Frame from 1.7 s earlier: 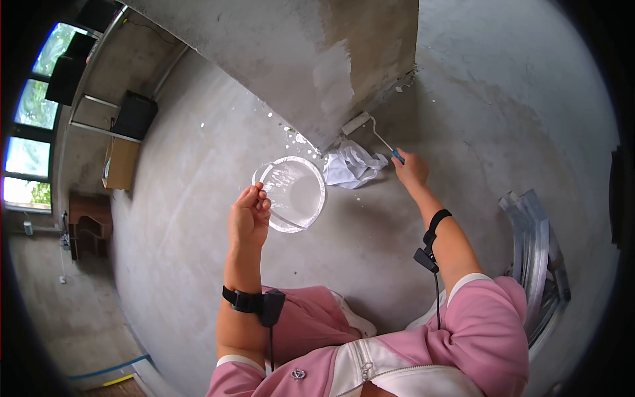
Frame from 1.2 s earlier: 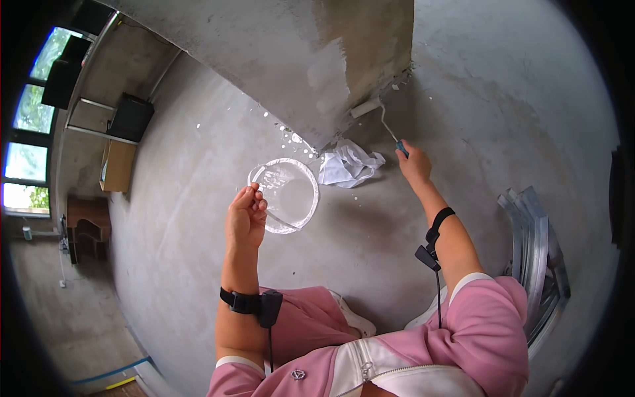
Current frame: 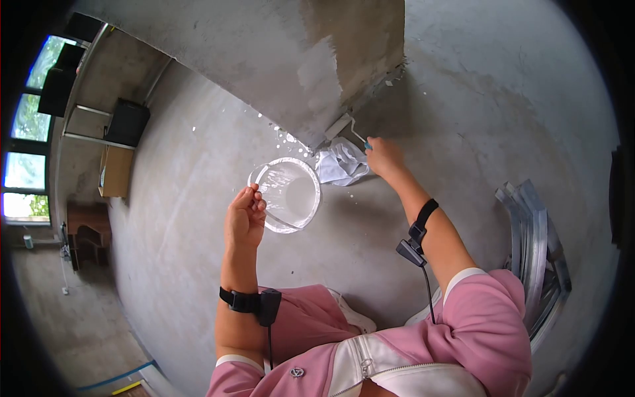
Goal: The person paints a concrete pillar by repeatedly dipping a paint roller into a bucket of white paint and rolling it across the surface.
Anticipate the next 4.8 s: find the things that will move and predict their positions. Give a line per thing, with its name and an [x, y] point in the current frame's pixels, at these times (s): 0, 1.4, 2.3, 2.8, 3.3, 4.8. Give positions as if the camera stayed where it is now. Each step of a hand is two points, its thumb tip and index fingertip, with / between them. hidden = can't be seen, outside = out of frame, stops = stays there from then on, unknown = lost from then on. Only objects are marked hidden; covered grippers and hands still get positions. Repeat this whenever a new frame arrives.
small paint roller with blue handle: [352, 129] [353, 123] [353, 116] [339, 73] [350, 94] [363, 94]
right hand: [369, 148]/[372, 144] [373, 140]/[374, 133] [375, 132]/[375, 123] [389, 111]/[385, 97] [383, 117]/[381, 106] [398, 128]/[399, 120]

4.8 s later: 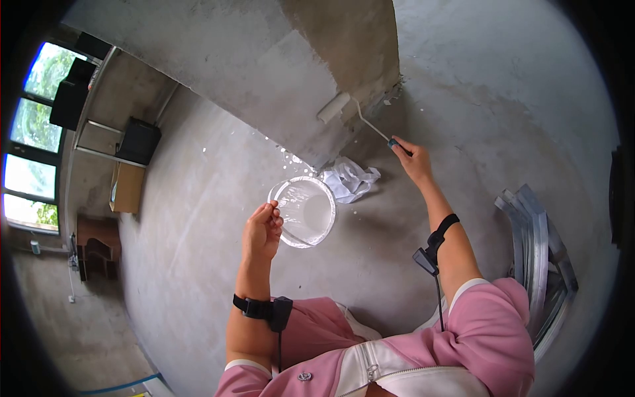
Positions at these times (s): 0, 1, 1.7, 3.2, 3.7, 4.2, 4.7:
small paint roller with blue handle: [361, 117] [364, 132] [353, 131] [367, 114] [367, 114] [354, 115] [335, 123]
white paint bucket: [304, 211] [298, 212] [274, 214] [316, 178] [325, 179] [307, 181] [311, 189]
left hand: [269, 204]/[275, 204] [267, 204]/[273, 204] [265, 205]/[271, 205] [283, 174]/[293, 176] [292, 169]/[301, 172] [291, 171]/[301, 174] [291, 191]/[297, 192]
right hand: [394, 147]/[394, 139] [392, 151]/[395, 144] [377, 136]/[380, 129] [390, 125]/[393, 128] [390, 133]/[393, 130] [382, 135]/[383, 127] [409, 143]/[401, 125]

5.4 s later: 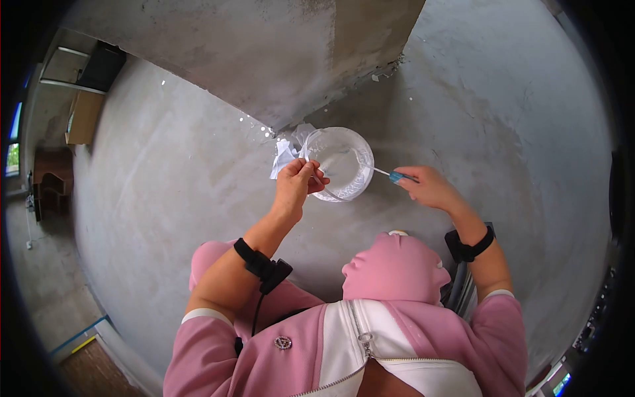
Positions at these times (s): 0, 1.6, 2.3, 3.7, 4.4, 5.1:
small paint roller with blue handle: [371, 168] [356, 98] [360, 85] [358, 90] [359, 81] [349, 104]
white paint bucket: [337, 165] [340, 165] [340, 166] [339, 166] [335, 167] [317, 177]
right hand: [402, 182]/[398, 174] [380, 124]/[380, 120] [391, 121]/[389, 116] [385, 127]/[387, 117] [378, 132]/[381, 118] [370, 143]/[372, 129]

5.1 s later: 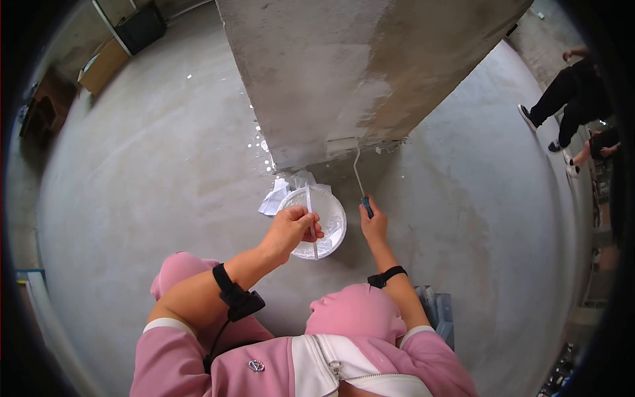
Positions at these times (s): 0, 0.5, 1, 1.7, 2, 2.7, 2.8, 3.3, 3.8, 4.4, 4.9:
small paint roller with blue handle: [355, 165] [361, 155] [400, 111] [371, 131] [378, 112] [334, 176] [337, 174] [381, 132] [389, 127] [421, 103] [365, 163]
white paint bucket: [315, 222] [310, 227] [306, 225] stops
left hand: [313, 215]/[317, 221] [302, 220]/[307, 226] [301, 220]/[306, 226] [299, 222]/[302, 228] [299, 223]/[303, 228] [297, 224]/[301, 229] [298, 224]/[301, 229] [304, 224]/[307, 229] stops
right hand: [363, 205]/[368, 194] [367, 203]/[373, 192] [385, 177]/[393, 163] [368, 187]/[377, 172] [371, 174]/[382, 158] [343, 210]/[348, 200] [347, 209]/[352, 199] [381, 194]/[389, 180] [384, 183]/[392, 170] [407, 164]/[415, 151] [371, 203]/[376, 193]

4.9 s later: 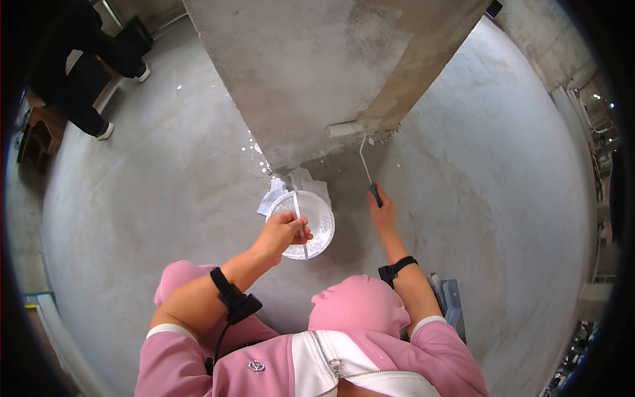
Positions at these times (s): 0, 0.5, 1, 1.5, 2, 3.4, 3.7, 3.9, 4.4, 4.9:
small paint roller with blue handle: [361, 152] [334, 140] [337, 108] [345, 152] [338, 152] [341, 165] [347, 157] [351, 161] [364, 148] [363, 153]
right hand: [371, 193]/[376, 182] [346, 189]/[353, 173] [348, 164]/[355, 147] [356, 198]/[363, 184] [344, 197]/[350, 183] [355, 196]/[360, 188] [363, 194]/[367, 186] [365, 196]/[370, 187] [379, 190]/[382, 181] [378, 189]/[382, 179]

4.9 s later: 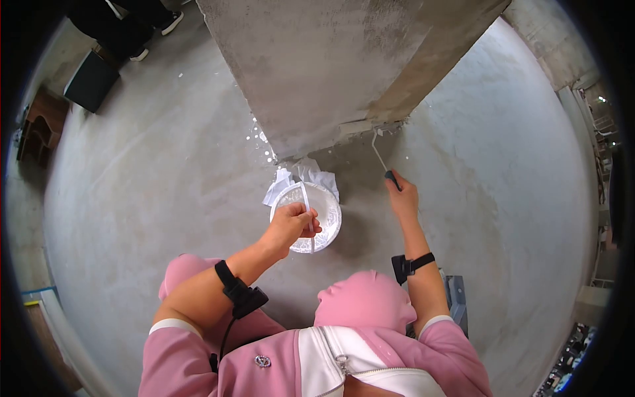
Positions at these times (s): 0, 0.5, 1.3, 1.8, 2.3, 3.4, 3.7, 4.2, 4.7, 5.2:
small paint roller with blue handle: [373, 144] [379, 138] [379, 137] [400, 119] [399, 128] [456, 78] [425, 102] [395, 132] [381, 139] [400, 134]
white paint bucket: [307, 217] [307, 217] [306, 217] [308, 218] [317, 221] [344, 228] [343, 229] [341, 230] [339, 224] [338, 225]
left hand: [313, 211]/[316, 217] [314, 211]/[316, 217] [315, 212]/[317, 218] [316, 214]/[318, 217] [318, 215]/[321, 218] [334, 219]/[336, 222] unknown
right hand: [388, 180]/[391, 171] [397, 174]/[401, 164] [400, 165]/[402, 158] [427, 162]/[426, 153] [421, 161]/[421, 154] [467, 154]/[469, 138] [435, 168]/[439, 153] [407, 171]/[410, 161] [393, 172]/[395, 164] [417, 163]/[415, 158]

